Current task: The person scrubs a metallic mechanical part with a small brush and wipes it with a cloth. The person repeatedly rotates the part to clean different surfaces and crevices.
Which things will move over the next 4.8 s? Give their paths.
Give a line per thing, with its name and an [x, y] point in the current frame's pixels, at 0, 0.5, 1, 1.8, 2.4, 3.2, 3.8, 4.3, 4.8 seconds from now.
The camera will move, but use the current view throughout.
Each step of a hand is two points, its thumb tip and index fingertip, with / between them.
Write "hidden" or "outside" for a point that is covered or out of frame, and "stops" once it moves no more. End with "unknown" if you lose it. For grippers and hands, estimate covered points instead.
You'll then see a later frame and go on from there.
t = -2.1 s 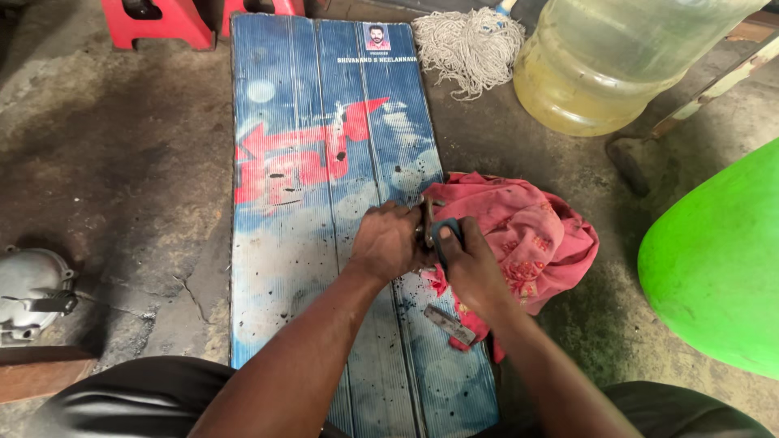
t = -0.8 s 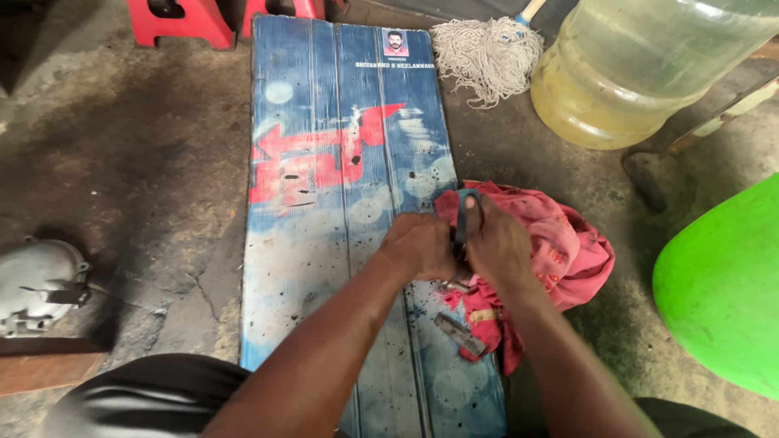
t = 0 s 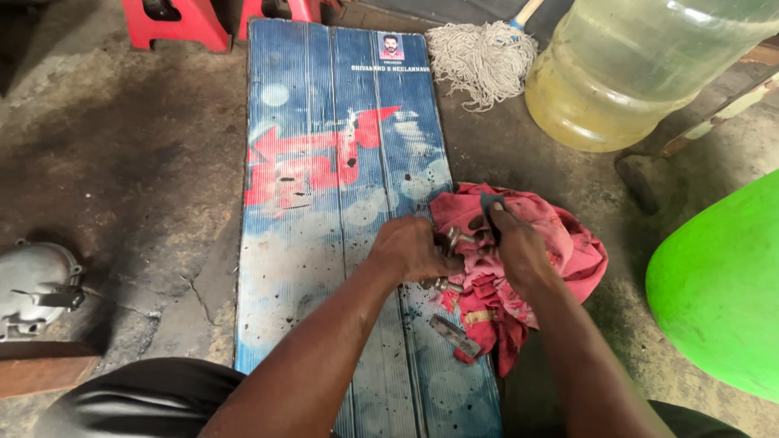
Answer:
metal mechanical part with studs: [450, 248] [454, 252] [447, 254] [435, 254] [439, 245] [439, 242] [433, 237] [432, 250] [440, 242]
dark blue-grey abrasive pad: [492, 209] [468, 217] [464, 214] [448, 221] [450, 205] [453, 208] [502, 194] [459, 222] [436, 270]
left hand: [460, 268]/[429, 264] [460, 279]/[436, 262] [458, 280]/[435, 261] [452, 264]/[426, 256] [457, 263]/[429, 256] [453, 269]/[431, 254] [434, 271]/[435, 229] [423, 274]/[427, 236] [418, 277]/[428, 239]
right hand: [493, 206]/[475, 226] [471, 215]/[461, 216] [468, 216]/[469, 223] [448, 227]/[448, 220] [456, 209]/[458, 229] [460, 216]/[456, 229] [504, 202]/[493, 196] [450, 217]/[465, 234] [424, 267]/[440, 282]

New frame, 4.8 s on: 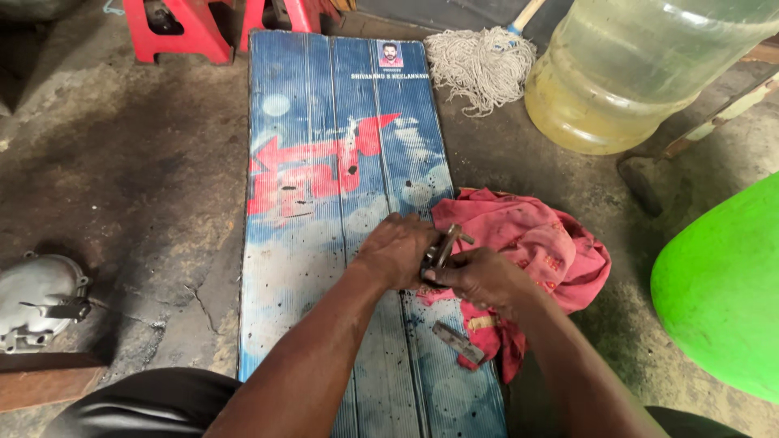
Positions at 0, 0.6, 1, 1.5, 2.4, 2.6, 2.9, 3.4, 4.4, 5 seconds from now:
dark blue-grey abrasive pad: [438, 277] [455, 246] [460, 241] [440, 253] [435, 268] [459, 240] [462, 236] [455, 247] [448, 265] hidden
left hand: [420, 285]/[430, 247] [422, 283]/[431, 242] [422, 282]/[425, 245] [423, 284]/[433, 237] [422, 285]/[430, 244] [424, 287]/[426, 251] [426, 286]/[427, 246] [423, 286]/[434, 242] [425, 288]/[431, 248] [426, 273]/[453, 232]
right hand: [426, 274]/[442, 290] [432, 256]/[454, 264] [447, 233]/[464, 246] [430, 249]/[447, 255] [423, 256]/[443, 276] [451, 231]/[472, 243] [452, 229]/[477, 244] [429, 258]/[440, 260] [435, 267]/[441, 260] [508, 225]/[499, 224]

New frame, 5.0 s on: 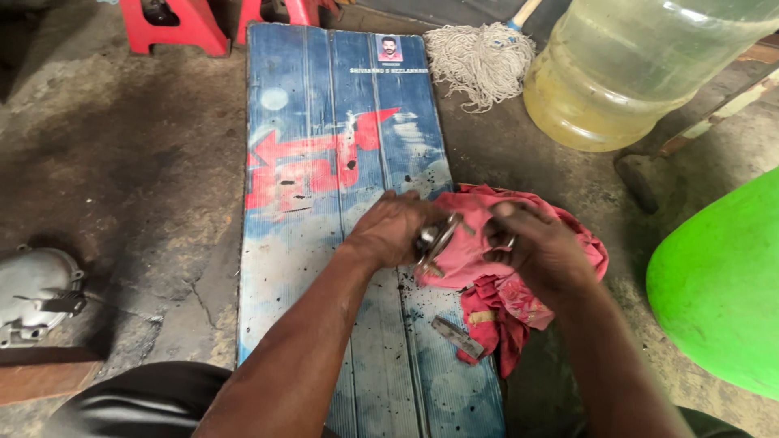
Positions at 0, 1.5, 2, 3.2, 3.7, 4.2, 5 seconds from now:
metal mechanical part with studs: [436, 241] [417, 238] [430, 236] stops
dark blue-grey abrasive pad: hidden [477, 256] [458, 218] [444, 218] [446, 239] [451, 256] [475, 260]
flat metal scraper blade: [458, 337] [458, 337] [458, 337] [458, 337] [458, 337] [458, 337] [445, 313]
pink-red cloth: [505, 268] [527, 238] [545, 240] stops
left hand: [424, 263]/[452, 223] [389, 272]/[420, 233] [425, 264]/[443, 209] [418, 267]/[428, 234] [421, 271]/[436, 230] stops
right hand: [507, 215]/[498, 214] [476, 260]/[464, 247] [460, 242]/[443, 216] [455, 246]/[445, 223] [446, 255]/[435, 239] [437, 261]/[433, 268] [455, 331]/[465, 316]

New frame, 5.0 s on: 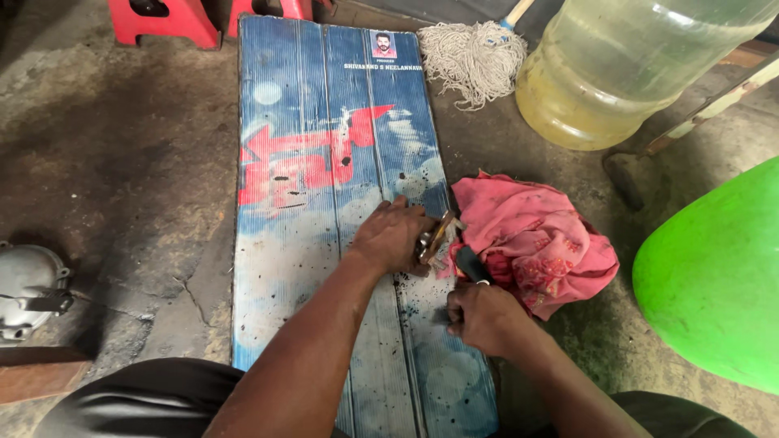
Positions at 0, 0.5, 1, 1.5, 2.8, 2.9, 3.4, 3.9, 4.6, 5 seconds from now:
dark blue-grey abrasive pad: [470, 264] [464, 251] [464, 254] [467, 255] [465, 254] [452, 266] [453, 266] [450, 266] [478, 277] hidden
flat metal scraper blade: [443, 316] [455, 224] [451, 226] [453, 228] [454, 228] [440, 243] [441, 242] [436, 245] [466, 231] [436, 247]
right hand: [451, 334]/[461, 319] [463, 243]/[463, 231] [461, 250]/[453, 239] [460, 255]/[457, 248] [461, 249]/[461, 249] [455, 249]/[456, 247] [456, 252]/[456, 248] [457, 262]/[451, 253] [471, 243]/[463, 245] [463, 263]/[458, 250]

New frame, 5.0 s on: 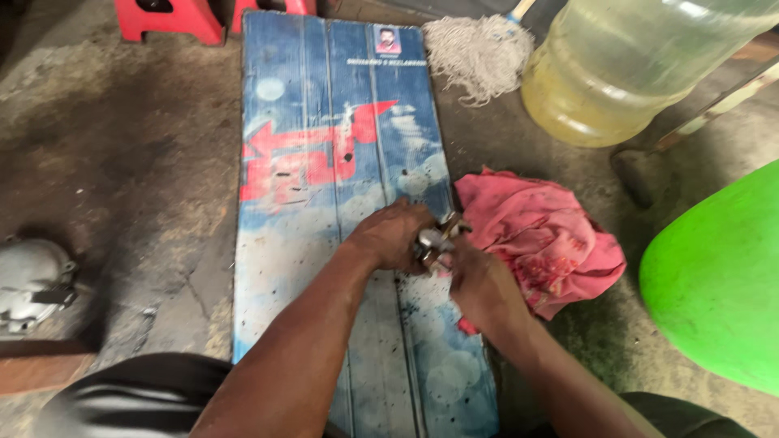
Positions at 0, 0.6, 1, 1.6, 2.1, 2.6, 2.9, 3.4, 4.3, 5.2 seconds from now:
flat metal scraper blade: [437, 241] [440, 236] [434, 235] [450, 224] [452, 222] [447, 225] [434, 236] [436, 239] [437, 230] [457, 216]
right hand: [465, 258]/[460, 245] [466, 260]/[456, 243] [463, 256]/[460, 246] [462, 261]/[460, 253] [465, 251]/[459, 241] [461, 248]/[456, 239] [467, 259]/[457, 243] [461, 249]/[458, 242] [463, 240]/[460, 236] [468, 252]/[464, 244]

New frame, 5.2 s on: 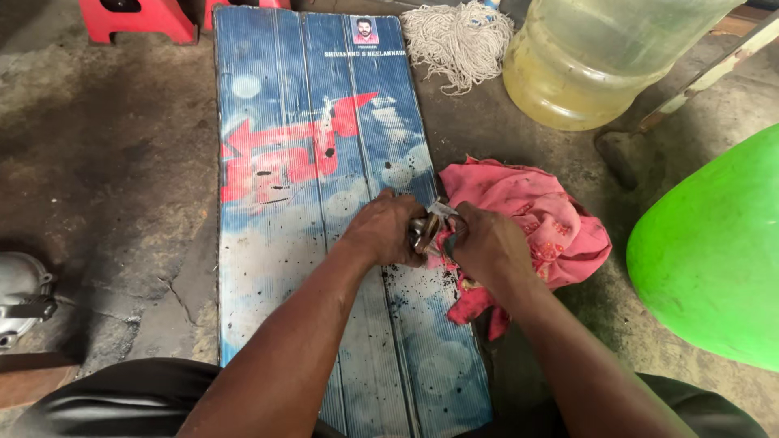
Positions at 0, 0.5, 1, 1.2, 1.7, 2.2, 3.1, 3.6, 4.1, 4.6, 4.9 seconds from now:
dark blue-grey abrasive pad: [452, 243] [452, 244] hidden hidden hidden hidden [460, 251] [458, 245] [459, 224] [439, 223] [430, 227]
flat metal scraper blade: [442, 211] [444, 213] [433, 221] [437, 212] [432, 221] [423, 229] [466, 265] [416, 325] stops
left hand: [414, 269]/[415, 229] [414, 268]/[416, 230] [415, 269]/[417, 233] [417, 270]/[418, 234] [417, 271]/[415, 234] [415, 271]/[418, 233] [415, 268]/[421, 224] [410, 263]/[416, 214] [403, 256]/[421, 188] [412, 242]/[406, 178] [407, 244]/[409, 178]
right hand: [455, 246]/[451, 237] [454, 240]/[448, 232] [448, 243]/[446, 232] [451, 246]/[449, 235] [450, 240]/[446, 232] [450, 240]/[448, 234] [463, 267]/[468, 265] [466, 261]/[465, 248] [467, 232]/[461, 212] [440, 264]/[438, 212] [432, 270]/[434, 186]

